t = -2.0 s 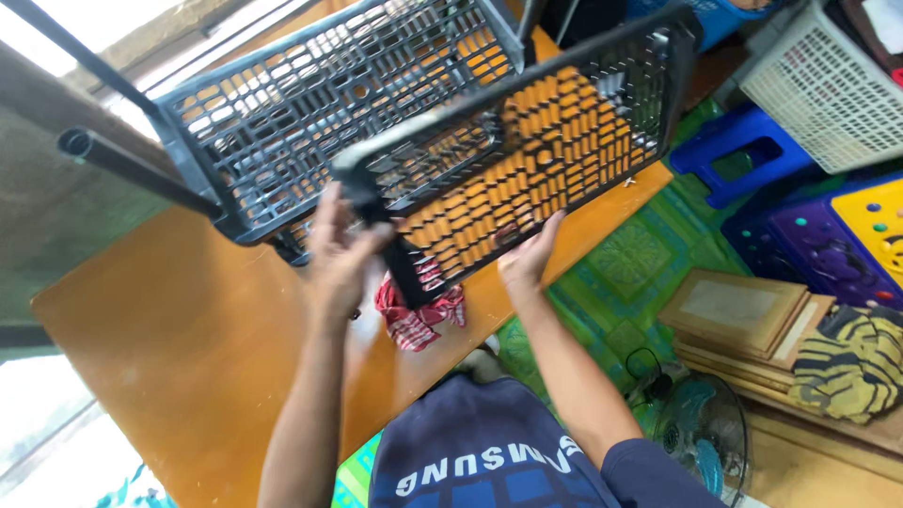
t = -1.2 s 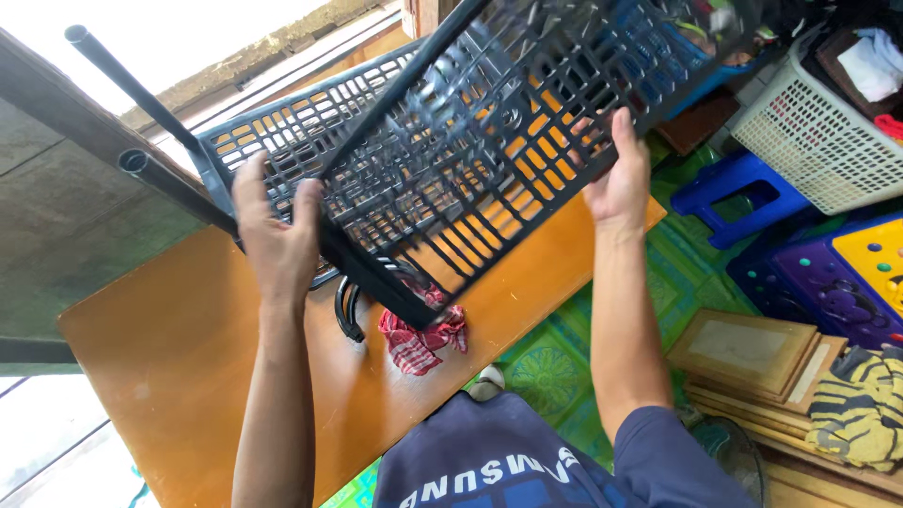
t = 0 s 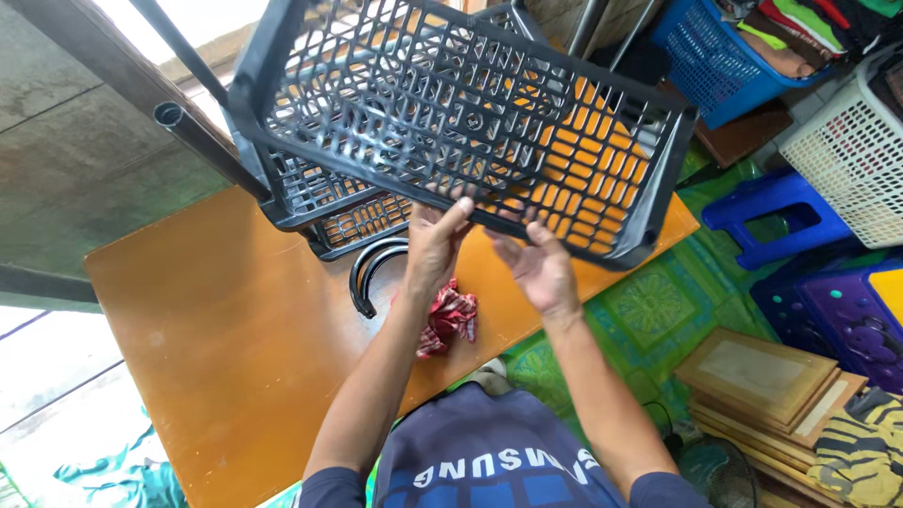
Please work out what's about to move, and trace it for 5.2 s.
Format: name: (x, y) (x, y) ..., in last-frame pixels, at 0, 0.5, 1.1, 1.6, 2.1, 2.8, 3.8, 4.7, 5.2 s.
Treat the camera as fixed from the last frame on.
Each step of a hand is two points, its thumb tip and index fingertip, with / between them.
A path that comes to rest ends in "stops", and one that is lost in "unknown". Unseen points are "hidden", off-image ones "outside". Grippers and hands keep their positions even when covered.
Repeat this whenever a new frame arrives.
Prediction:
black plastic lattice shelf tray: (466, 120) (497, 141) (503, 91) (415, 1) (401, 7) outside (460, 67) (499, 170) (466, 124)
black plastic tiered rack with posts: (367, 176) (367, 176) (367, 176) (416, 132) (419, 144) (386, 135) stops
left hand: (466, 208)/(448, 182) (371, 189)/(382, 184) (383, 205)/(395, 202) (380, 211)/(393, 210) (365, 226)/(376, 222) (155, 173)/(135, 138) (213, 148)/(139, 104) (394, 177)/(386, 186) (421, 205)/(419, 210)
right hand: (536, 228)/(528, 211) (614, 212)/(595, 201) (653, 154)/(625, 154) outside (578, 5)/(558, 8) outside (653, 71)/(635, 65) (606, 87)/(599, 92) (544, 251)/(525, 272)

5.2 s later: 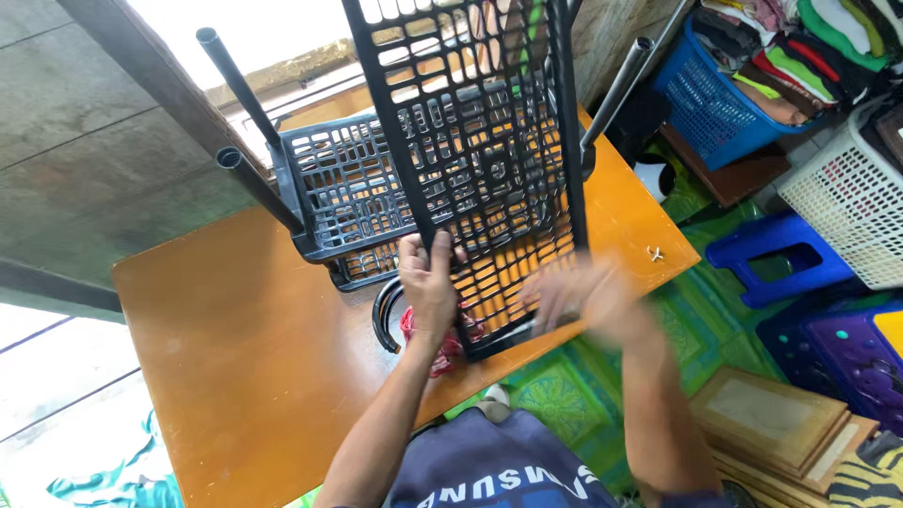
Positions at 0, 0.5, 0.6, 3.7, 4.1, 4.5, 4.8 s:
black plastic lattice shelf tray: (487, 162) (460, 132) (433, 138) (159, 90) (403, 46) (421, 23) (414, 29)
left hand: (441, 235)/(439, 239) (503, 228)/(490, 222) (500, 224)/(497, 209) (175, 125)/(138, 86) (188, 142)/(144, 104) (223, 161)/(185, 123) (226, 161)/(182, 124)
right hand: (558, 283)/(539, 302) (566, 266)/(541, 241) (592, 247)/(577, 222) unknown

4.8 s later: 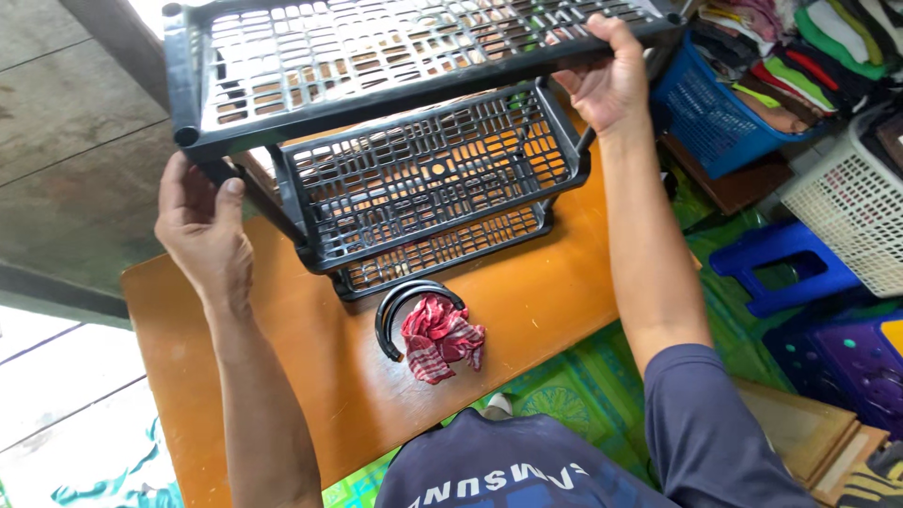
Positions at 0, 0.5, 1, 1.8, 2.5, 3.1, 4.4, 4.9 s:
black plastic lattice shelf tray: (416, 49) (391, 49) (404, 49) (393, 60) (435, 92) (493, 176) (404, 102) (330, 63)
left hand: (235, 178)/(193, 142) (237, 180)/(189, 142) (239, 182)/(194, 144) (243, 183)/(197, 144) (433, 190)/(397, 161) (424, 186)/(414, 133) (221, 165)/(229, 146) (242, 142)/(167, 86)
right hand: (596, 21)/(582, 24) (592, 18)/(567, 17) (598, 17)/(575, 19) (614, 21)/(582, 22) (551, 211)/(539, 189) (580, 236)/(612, 204) (552, 70)/(539, 62) unknown

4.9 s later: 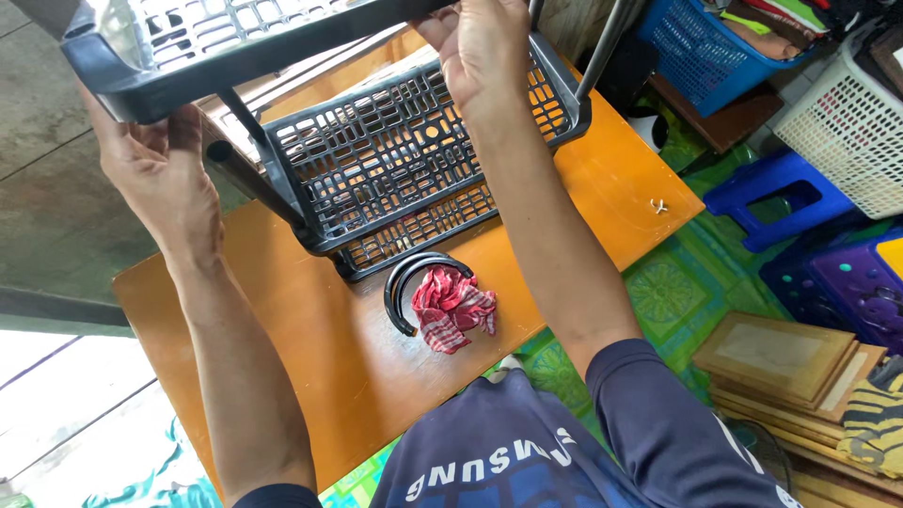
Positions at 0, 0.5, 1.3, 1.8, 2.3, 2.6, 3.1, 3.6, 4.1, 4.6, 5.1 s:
black plastic lattice shelf tray: (275, 21) (280, 23) outside outside outside outside (418, 13) (422, 16) outside outside outside
left hand: (193, 120)/(98, 65) (204, 107)/(130, 50) (193, 64)/(154, 26) (187, 39)/(181, 15) (187, 41)/(187, 21) (188, 45)/(192, 25) (190, 31)/(189, 12) (196, 40)/(189, 15) (192, 64)/(181, 48) (194, 57)/(183, 53) (160, 28)/(168, 9)

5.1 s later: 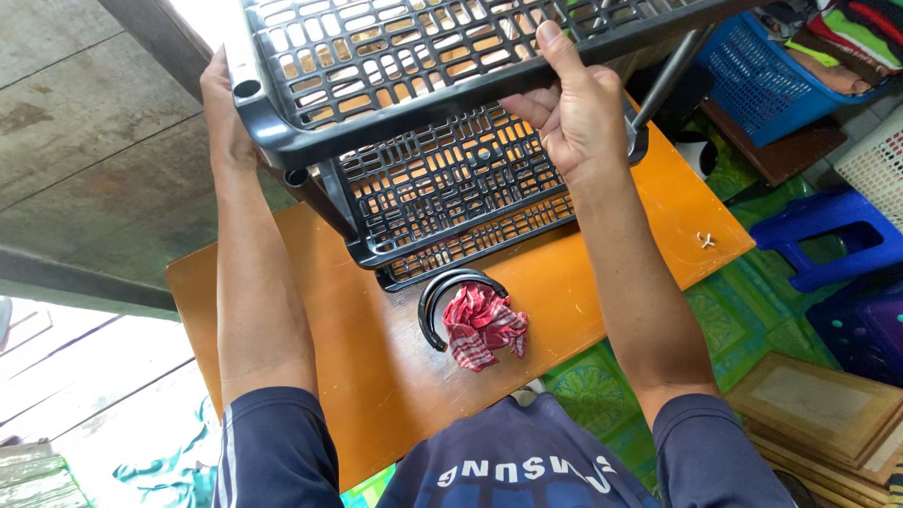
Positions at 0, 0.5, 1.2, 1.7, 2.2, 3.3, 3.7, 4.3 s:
black plastic lattice shelf tray: (487, 28) (496, 33) (492, 43) (469, 48) (476, 37) (438, 61) (419, 81) (556, 187)
left hand: (256, 46)/(264, 28) (284, 65)/(266, 36) (244, 44)/(265, 36) (237, 28)/(260, 34) (251, 47)/(268, 44) (208, 76)/(209, 53) (200, 105)/(229, 84) (405, 253)/(355, 185)
right hand: (552, 29)/(529, 41) (551, 46)/(532, 59) (550, 55)/(533, 69) (577, 75)/(547, 91) (748, 8)/(730, 4) outside/(721, 17) (788, 15)/(772, 17) (728, 194)/(728, 191)

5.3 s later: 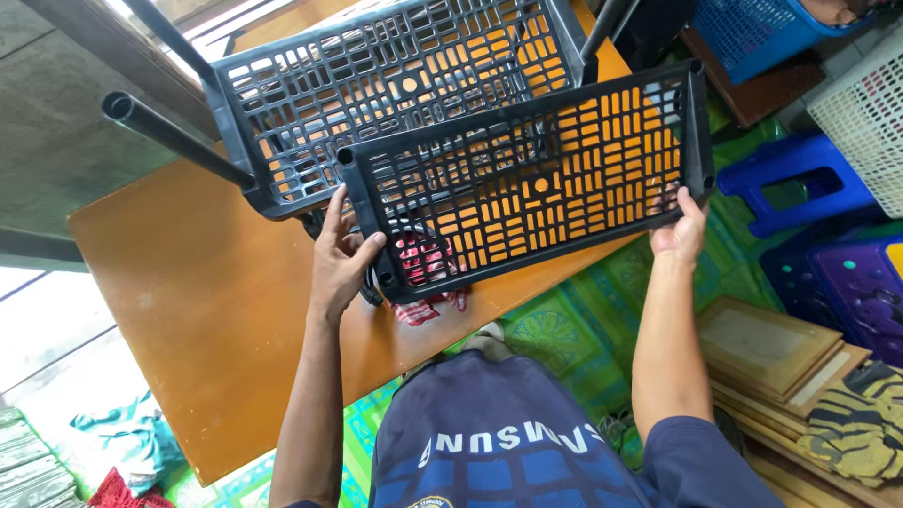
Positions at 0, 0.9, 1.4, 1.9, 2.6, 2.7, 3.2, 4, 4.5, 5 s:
black plastic lattice shelf tray: (533, 183) (597, 188) (596, 203) (581, 186) (547, 199) (540, 202) (539, 199) (504, 213) stops
black plastic tiered rack with posts: (406, 96) (406, 96) (390, 105) (302, 139) (275, 147) (272, 150) (295, 139) stops
red and white checked cloth: (426, 279) (426, 279) (426, 279) (426, 279) (426, 279) (426, 279) (399, 270) (364, 297) stops
black curved plastic handles: (384, 247) (384, 247) (384, 247) (384, 247) (384, 247) (384, 247) (359, 222) (351, 236) (343, 243) (340, 239)
left hand: (381, 237)/(344, 184) (400, 210)/(398, 198) (314, 195)/(315, 183) (227, 241)/(220, 221) (204, 251)/(207, 243) (198, 253)/(205, 243) (386, 269)/(351, 240) (306, 301)/(288, 273) (306, 299)/(290, 273) (321, 278)/(299, 265)
right hand: (684, 190)/(691, 182) (682, 215)/(663, 214) (673, 226)/(653, 225) (662, 204)/(642, 204) (623, 181)/(611, 185) (620, 181)/(610, 185) (620, 182)/(611, 185) (588, 200)/(591, 201) (577, 210)/(588, 211) (593, 183)/(612, 182)

